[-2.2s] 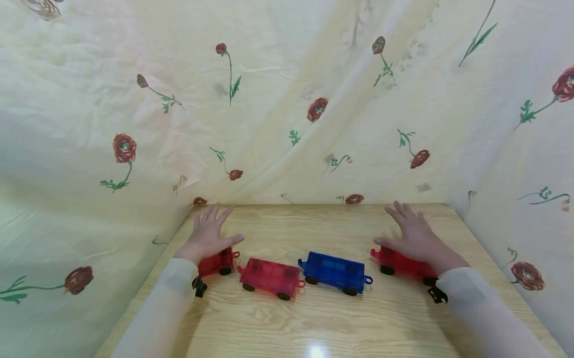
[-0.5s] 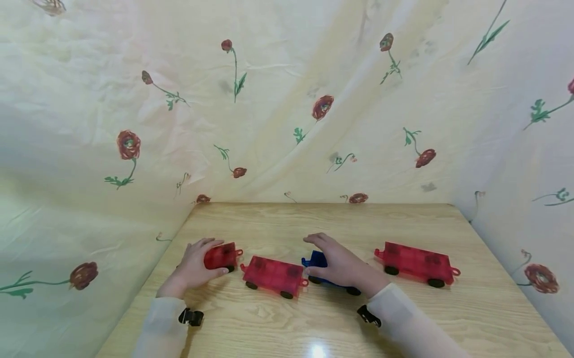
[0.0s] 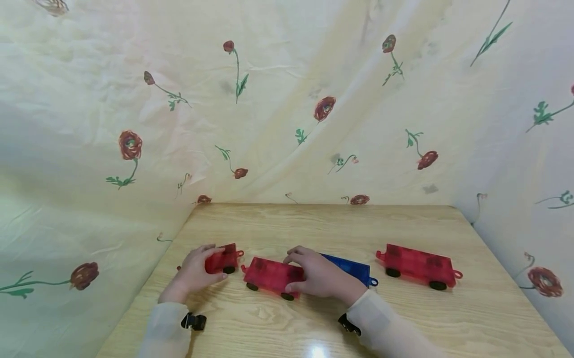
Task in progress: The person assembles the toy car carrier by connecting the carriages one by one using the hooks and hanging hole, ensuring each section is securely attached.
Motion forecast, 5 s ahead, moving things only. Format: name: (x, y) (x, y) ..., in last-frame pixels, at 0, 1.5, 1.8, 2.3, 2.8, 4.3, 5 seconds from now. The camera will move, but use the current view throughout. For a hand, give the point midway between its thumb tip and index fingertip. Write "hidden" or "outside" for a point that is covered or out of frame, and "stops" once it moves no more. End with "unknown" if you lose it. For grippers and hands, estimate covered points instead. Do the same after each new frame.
pinkish-red toy carriage: (274, 276) (270, 269) stops
left hand: (234, 260) (231, 259) (234, 262) (236, 264) (234, 266) (228, 266) (254, 260)
right hand: (293, 275) (285, 277) (284, 277) (284, 276) (285, 276) (288, 274) (315, 268)

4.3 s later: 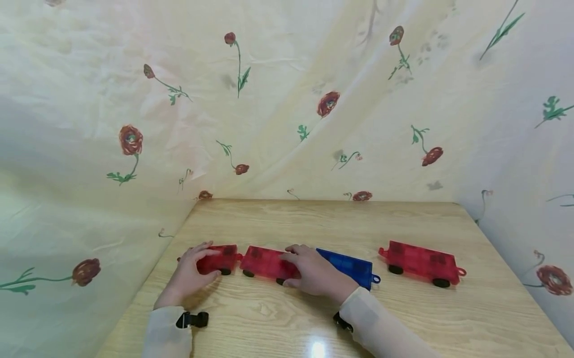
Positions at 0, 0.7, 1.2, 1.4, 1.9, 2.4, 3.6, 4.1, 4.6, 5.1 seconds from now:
left hand: (230, 263) (256, 257) (289, 263) (298, 266) (297, 271) stops
right hand: (290, 271) (318, 265) (341, 272) (349, 274) (358, 279) (360, 279) (359, 284) (358, 288) stops

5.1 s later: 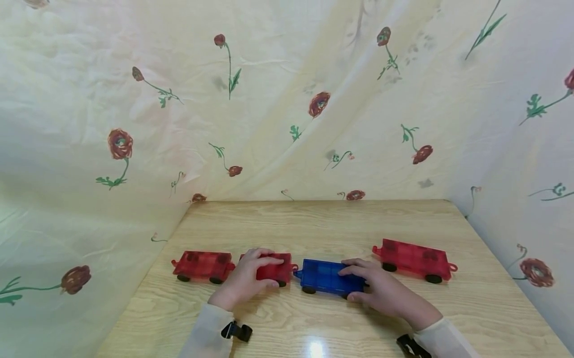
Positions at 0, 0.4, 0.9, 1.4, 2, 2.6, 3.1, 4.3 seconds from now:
pinkish-red toy carriage: (265, 266) (265, 268) (264, 270) (262, 270) (260, 270) (258, 271) (250, 274) (250, 274)
blue toy carriage: (332, 277) (332, 278) (333, 278) (331, 277) (327, 277) (323, 277) stops
left hand: (291, 272) (292, 274) (291, 276) (289, 277) (284, 277) (285, 272) (302, 266) (341, 288)
right hand: (351, 288) (352, 287) (352, 287) (351, 287) (352, 287) (363, 275) (387, 263) (408, 259)

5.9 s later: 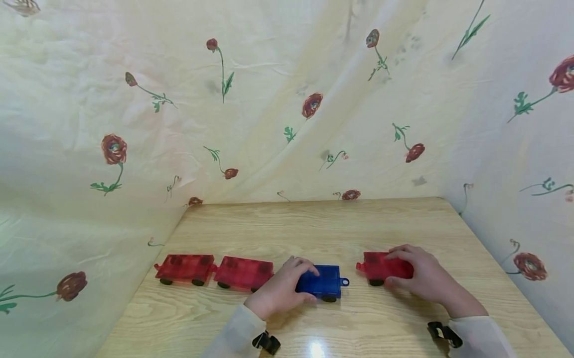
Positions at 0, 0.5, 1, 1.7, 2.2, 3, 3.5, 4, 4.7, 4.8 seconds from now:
blue toy carriage: (311, 279) (305, 274) (304, 272) (305, 272) (305, 273) (303, 275) (303, 274) (307, 275) (325, 274) (325, 274)
red toy carriage: (396, 267) (387, 273) (378, 276) (374, 275) (373, 275) (375, 276) (375, 275) (378, 275) (391, 272) (393, 272)
left hand: (328, 287) (322, 280) (321, 277) (322, 278) (322, 279) (321, 281) (321, 281) (318, 280) (285, 272) (280, 272)
right hand: (394, 270) (384, 275) (376, 279) (372, 280) (372, 280) (374, 279) (374, 279) (377, 279) (389, 276) (391, 275)

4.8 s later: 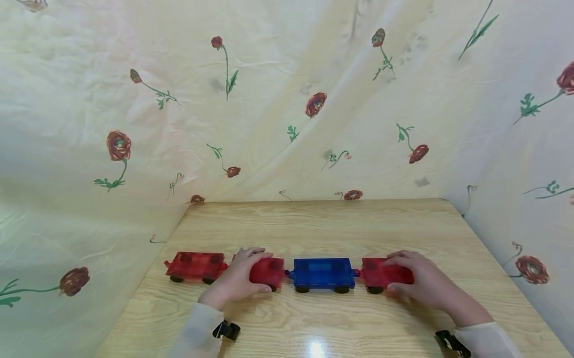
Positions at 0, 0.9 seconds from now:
red toy carriage: (395, 272) (409, 273)
left hand: (282, 271) (263, 271)
right hand: (393, 276) (409, 278)

